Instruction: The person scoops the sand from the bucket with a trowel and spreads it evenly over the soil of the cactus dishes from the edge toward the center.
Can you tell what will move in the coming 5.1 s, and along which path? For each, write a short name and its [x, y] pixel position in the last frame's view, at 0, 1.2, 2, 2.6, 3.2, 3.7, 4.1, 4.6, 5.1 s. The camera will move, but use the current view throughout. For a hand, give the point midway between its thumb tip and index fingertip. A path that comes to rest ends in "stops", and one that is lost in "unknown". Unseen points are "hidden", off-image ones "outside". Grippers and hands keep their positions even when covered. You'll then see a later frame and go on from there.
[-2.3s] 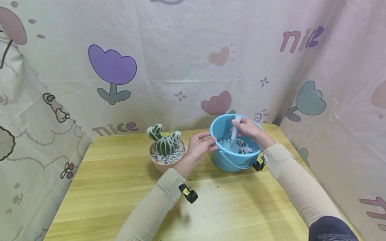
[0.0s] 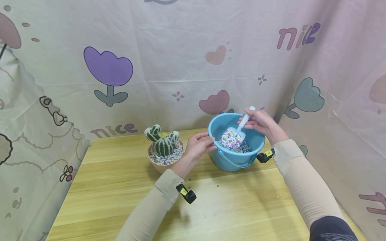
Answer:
light blue trowel: [238, 130] [231, 124] [216, 125] [206, 126] [200, 128] [198, 129] [197, 130] stops
left hand: [210, 137] [206, 140] [187, 149] [160, 154] [146, 154] [150, 154] [152, 155] [154, 156] [157, 156]
right hand: [243, 110] [238, 105] [225, 106] [214, 107] [208, 108] [206, 109] [205, 110] [203, 111] [200, 113]

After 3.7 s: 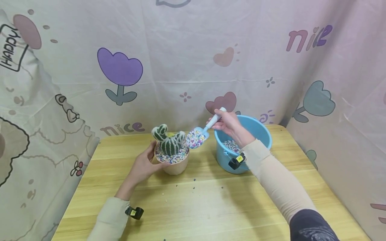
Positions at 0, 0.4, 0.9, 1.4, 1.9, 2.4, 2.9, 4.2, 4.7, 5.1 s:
light blue trowel: [204, 130] [204, 131] [202, 132] [201, 133] [201, 133] stops
left hand: [157, 153] [159, 153] [160, 154] [163, 155] [158, 154] [162, 153] [161, 154] [164, 153] stops
right hand: [213, 110] [212, 111] [210, 112] [207, 114] [206, 114] [204, 114] [202, 114] [204, 114] [201, 114] [199, 114]

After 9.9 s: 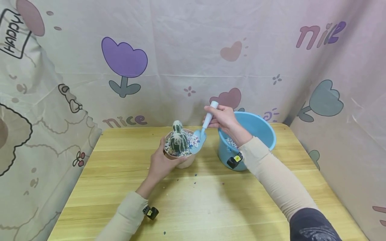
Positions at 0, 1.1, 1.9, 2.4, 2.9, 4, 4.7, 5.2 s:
light blue trowel: [203, 131] [204, 131] [204, 129] [202, 130] [201, 132] [207, 125] [245, 111] [242, 131]
right hand: [201, 108] [203, 108] [203, 105] [200, 107] [197, 108] [208, 100] [254, 89] [242, 112]

